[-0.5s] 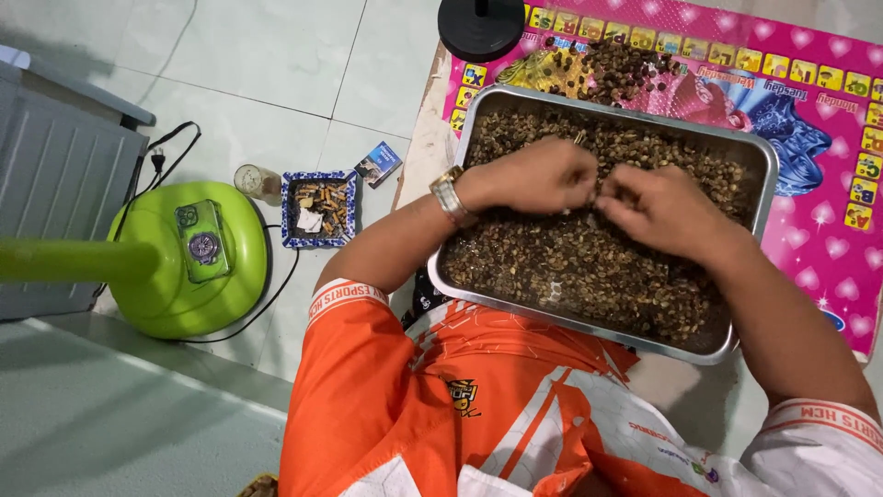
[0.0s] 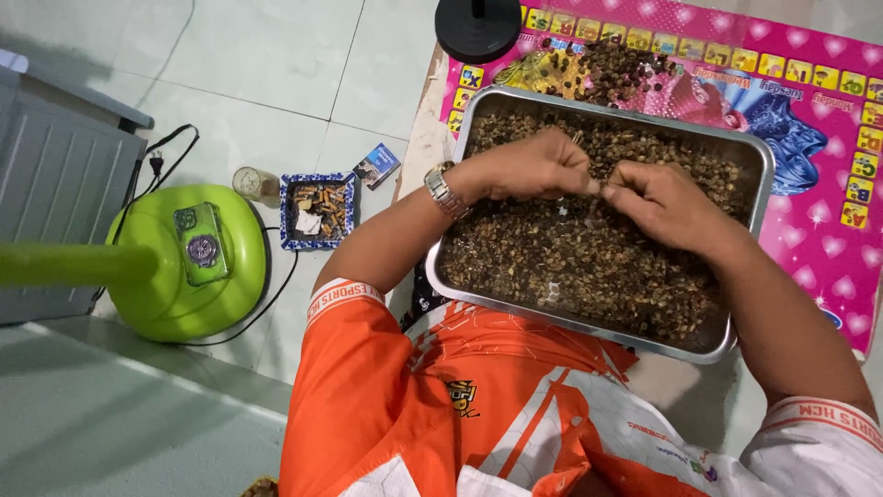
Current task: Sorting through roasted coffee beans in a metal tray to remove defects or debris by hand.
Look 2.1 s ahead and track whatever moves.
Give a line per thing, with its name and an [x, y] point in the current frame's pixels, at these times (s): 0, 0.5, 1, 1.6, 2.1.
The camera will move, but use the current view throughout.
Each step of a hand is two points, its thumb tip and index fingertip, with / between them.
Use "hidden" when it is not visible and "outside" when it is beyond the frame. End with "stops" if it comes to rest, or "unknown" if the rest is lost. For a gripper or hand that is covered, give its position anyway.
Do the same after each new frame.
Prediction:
left hand: [589, 190]/[552, 189] [673, 31]/[638, 49] [601, 123]/[594, 127] [565, 208]/[572, 195] [542, 217]/[549, 217]
right hand: [610, 194]/[624, 208] [609, 195]/[625, 201] [622, 177]/[634, 183] [638, 84]/[623, 66] [588, 243]/[596, 213]

